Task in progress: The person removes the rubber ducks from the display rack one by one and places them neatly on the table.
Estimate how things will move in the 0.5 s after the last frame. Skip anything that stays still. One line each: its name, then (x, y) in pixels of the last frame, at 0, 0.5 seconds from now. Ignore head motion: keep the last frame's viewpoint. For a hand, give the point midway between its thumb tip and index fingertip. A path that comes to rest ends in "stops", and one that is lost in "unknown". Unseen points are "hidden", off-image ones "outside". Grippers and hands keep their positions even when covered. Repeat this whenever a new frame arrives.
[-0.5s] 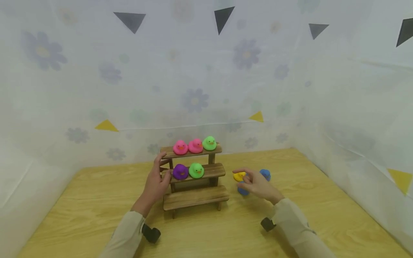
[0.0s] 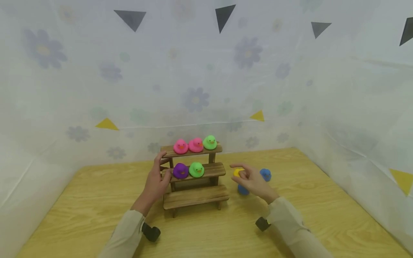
right hand: (233, 172) (224, 168)

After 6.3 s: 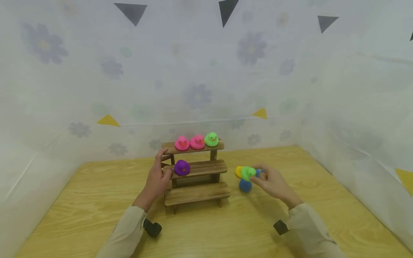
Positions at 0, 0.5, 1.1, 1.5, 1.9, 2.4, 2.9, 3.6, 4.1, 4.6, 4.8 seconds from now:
green rubber duck: (248, 173) (255, 175) (260, 183) stops
right hand: (251, 174) (257, 176) (262, 181) (262, 183) (262, 184) (261, 182) (257, 182) (248, 179) (235, 174) (223, 173) (222, 171)

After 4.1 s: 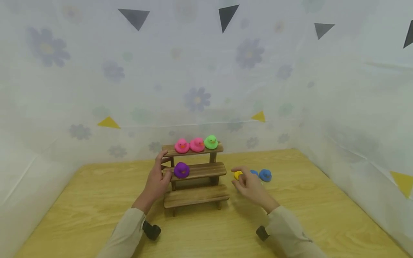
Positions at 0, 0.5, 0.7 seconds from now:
right hand: (234, 176) (223, 175) (221, 173)

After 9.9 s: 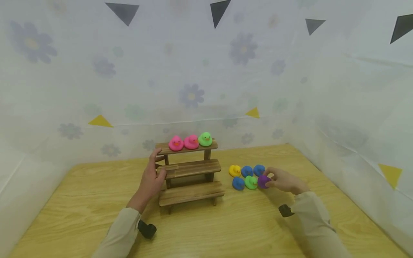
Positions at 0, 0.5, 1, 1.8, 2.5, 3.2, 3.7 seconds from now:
right hand: (267, 183) (266, 184) (266, 183) (265, 175) (258, 166) (245, 160) (234, 153)

